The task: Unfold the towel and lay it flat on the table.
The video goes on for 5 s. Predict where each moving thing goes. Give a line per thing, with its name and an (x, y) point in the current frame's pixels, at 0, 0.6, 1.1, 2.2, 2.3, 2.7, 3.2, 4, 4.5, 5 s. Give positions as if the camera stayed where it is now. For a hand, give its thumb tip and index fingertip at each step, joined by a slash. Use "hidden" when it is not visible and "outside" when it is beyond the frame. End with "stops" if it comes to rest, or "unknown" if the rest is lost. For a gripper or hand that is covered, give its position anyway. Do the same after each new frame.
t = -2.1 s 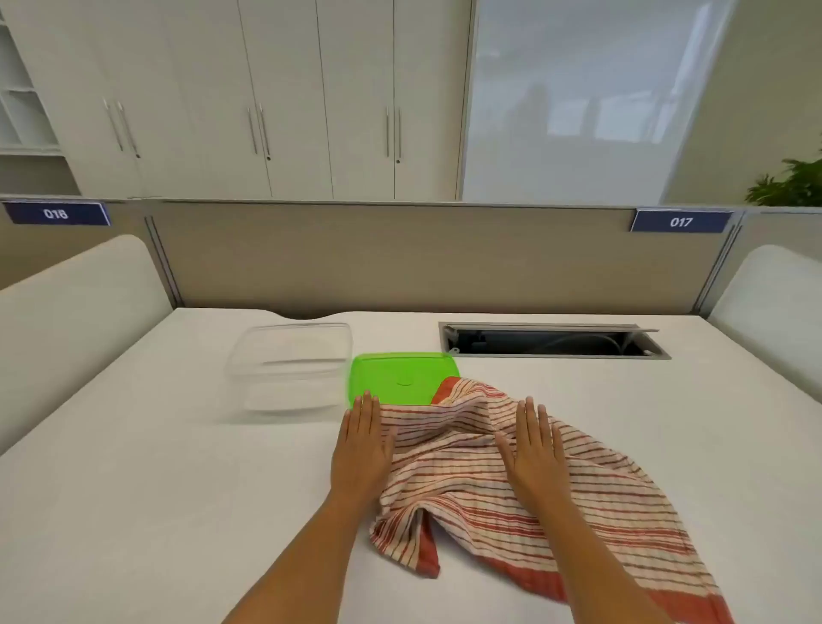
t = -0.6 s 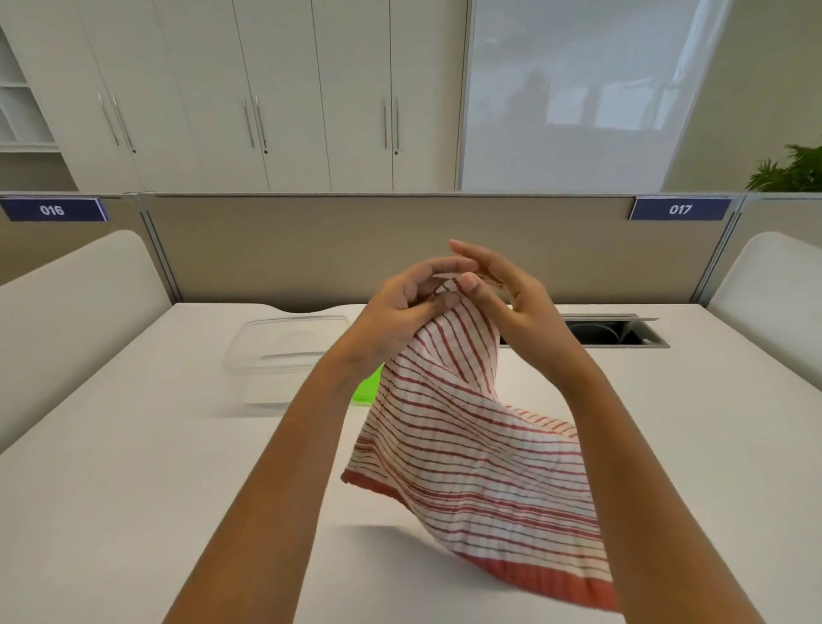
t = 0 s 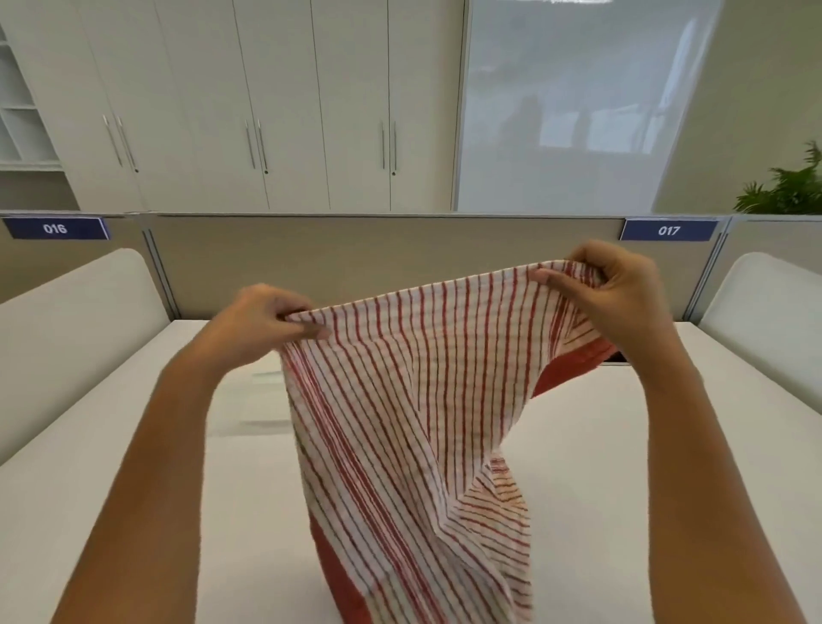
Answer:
red and white striped towel: (417, 418) (399, 401) (415, 423) (416, 424) (410, 418) (411, 370) (448, 373) (509, 374) (499, 356) (461, 403)
left hand: (331, 330)/(328, 333) (181, 272)/(203, 278) (391, 269)/(405, 277) (418, 267)/(431, 283) (400, 260)/(416, 277) (337, 212)/(359, 227) (439, 180)/(457, 161) (428, 402)/(430, 402) (316, 352)/(320, 354) (276, 334)/(285, 330)
right hand: (544, 271)/(554, 274) (645, 247)/(636, 246) (440, 269)/(439, 259) (417, 268)/(421, 267) (420, 279)/(426, 273) (501, 268)/(511, 247) (460, 186)/(465, 153) (568, 116)/(559, 122) (676, 206)/(661, 211) (649, 296)/(634, 307)

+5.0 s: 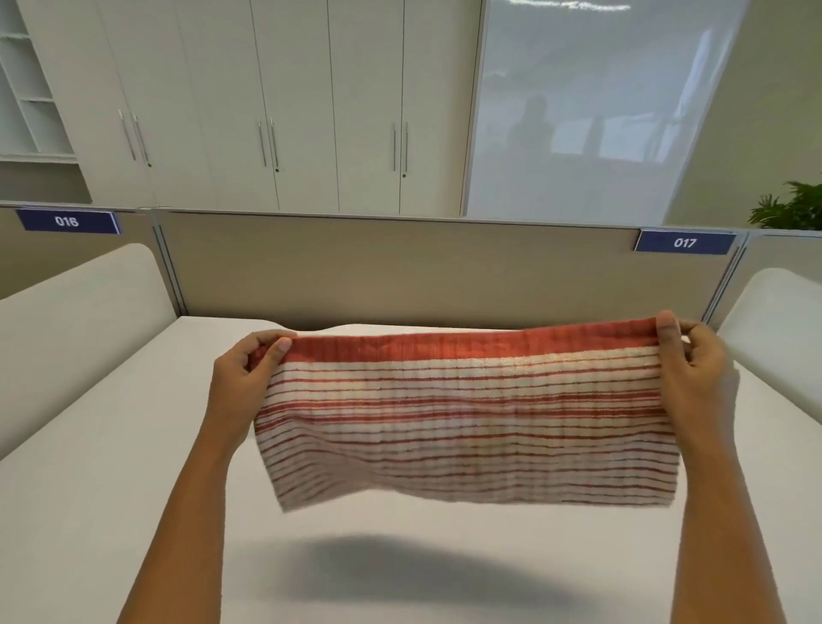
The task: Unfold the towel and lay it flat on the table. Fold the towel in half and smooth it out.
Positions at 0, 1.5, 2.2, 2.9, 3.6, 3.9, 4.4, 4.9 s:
red and white striped towel: (473, 418) (447, 515) (391, 507) (378, 504) (370, 510) (376, 509) (387, 508) (420, 462)
left hand: (284, 338)/(293, 334) (302, 471)/(302, 466) (304, 462)/(318, 469) (299, 465)/(312, 465) (311, 462)/(308, 460) (326, 470)/(314, 466) (328, 487)/(302, 462) (362, 402)/(370, 392)
right hand: (672, 313)/(654, 323) (593, 480)/(598, 487) (421, 394)/(425, 398) (323, 449)/(330, 449) (346, 468)/(339, 452) (432, 471)/(461, 450) (427, 454)/(432, 436) (416, 399)/(407, 390)

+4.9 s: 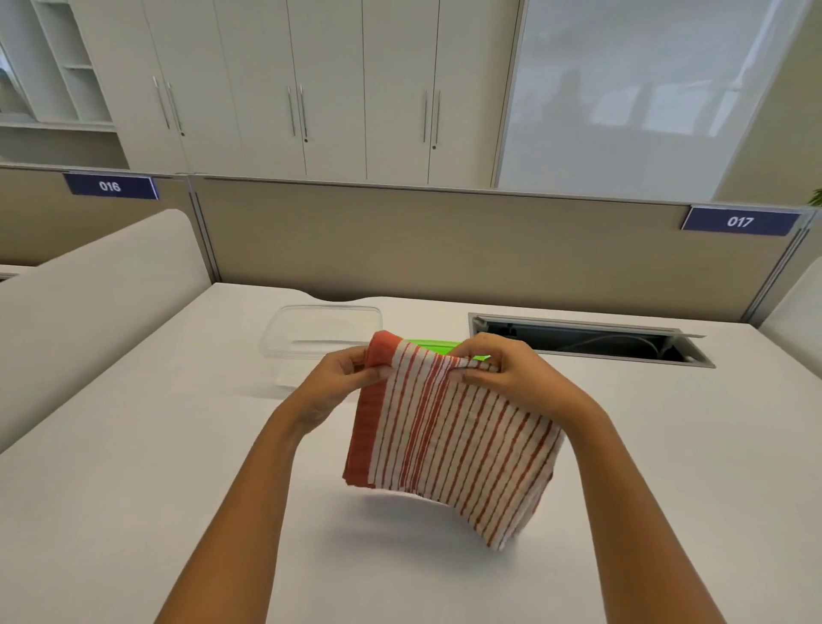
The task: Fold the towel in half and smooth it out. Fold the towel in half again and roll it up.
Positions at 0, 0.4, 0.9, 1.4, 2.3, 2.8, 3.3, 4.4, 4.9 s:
red and white striped towel: (450, 431) (410, 379) (440, 448) (443, 464) (454, 468) (450, 470) (450, 469) (481, 365) (471, 465)
left hand: (393, 369)/(401, 361) (376, 318)/(380, 319) (383, 375)/(388, 391) (389, 429)/(367, 407) (414, 493)/(433, 477) (385, 523)/(401, 520) (399, 444)/(395, 451) (423, 384)/(426, 364) (406, 473)/(415, 463)
right hand: (449, 369)/(440, 359) (497, 383)/(495, 377) (513, 392)/(505, 394) (507, 445)/(524, 420) (527, 462)/(523, 447) (536, 498)/(532, 463) (499, 451)/(513, 447) (542, 387)/(542, 369) (536, 467)/(523, 460)

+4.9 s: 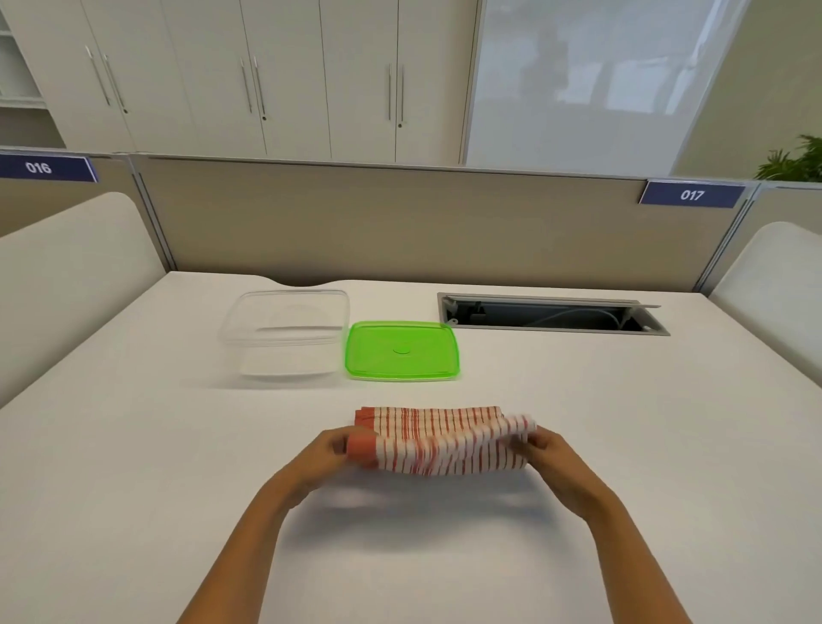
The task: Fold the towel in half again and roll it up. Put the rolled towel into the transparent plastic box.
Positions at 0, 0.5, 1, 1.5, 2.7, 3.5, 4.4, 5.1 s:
red and white striped towel: (441, 441) (432, 435) (431, 437) (433, 440) (436, 371) (374, 350) (291, 315) (300, 334)
left hand: (377, 454)/(386, 444) (369, 439)/(367, 408) (409, 420)/(408, 395) (373, 422)/(359, 424) (400, 393)/(420, 397) (315, 327)/(321, 329) (251, 285)/(244, 285) (280, 320)/(275, 331)
right hand: (503, 439)/(491, 434) (506, 420)/(505, 416) (441, 424)/(446, 395) (481, 432)/(495, 428) (471, 329)/(466, 304) (442, 328)/(445, 325) (344, 294)/(341, 280) (371, 302)/(360, 295)

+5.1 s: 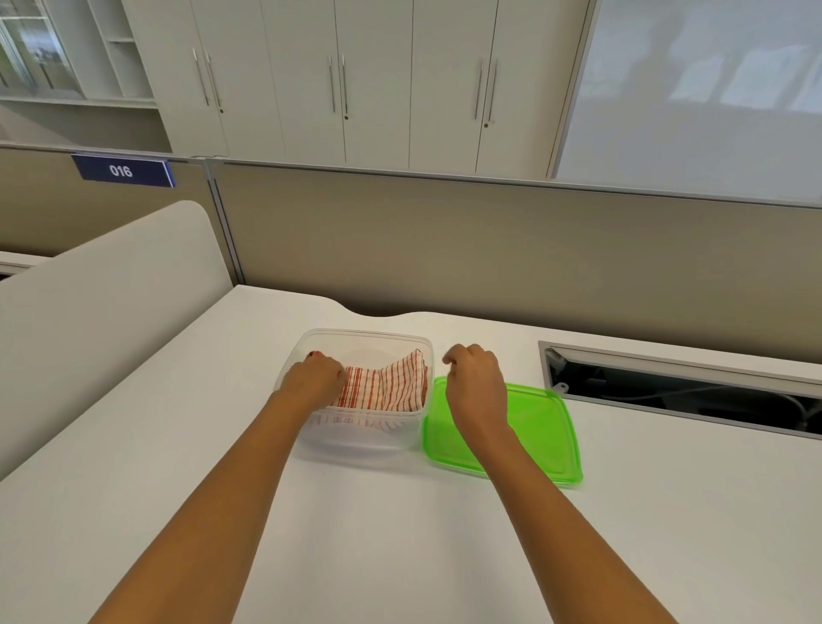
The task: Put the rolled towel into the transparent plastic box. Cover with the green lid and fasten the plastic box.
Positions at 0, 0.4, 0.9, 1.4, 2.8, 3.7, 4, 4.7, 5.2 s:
red and white striped towel: (370, 389) (360, 382) (362, 385) (354, 392) stops
green plastic lid: (507, 431) (507, 431) (514, 453) (541, 469) (361, 374) (351, 369) stops
left hand: (347, 371)/(341, 381) (421, 382)/(409, 386) (402, 360)/(407, 380) (390, 344)/(406, 356) (282, 337)/(288, 333) (299, 328)/(301, 336) stops
right hand: (465, 366)/(450, 351) (518, 428)/(514, 418) (494, 494)/(501, 474) (548, 430)/(544, 421) (438, 385)/(434, 364) (438, 347)/(428, 371) (438, 342)/(434, 356) stops

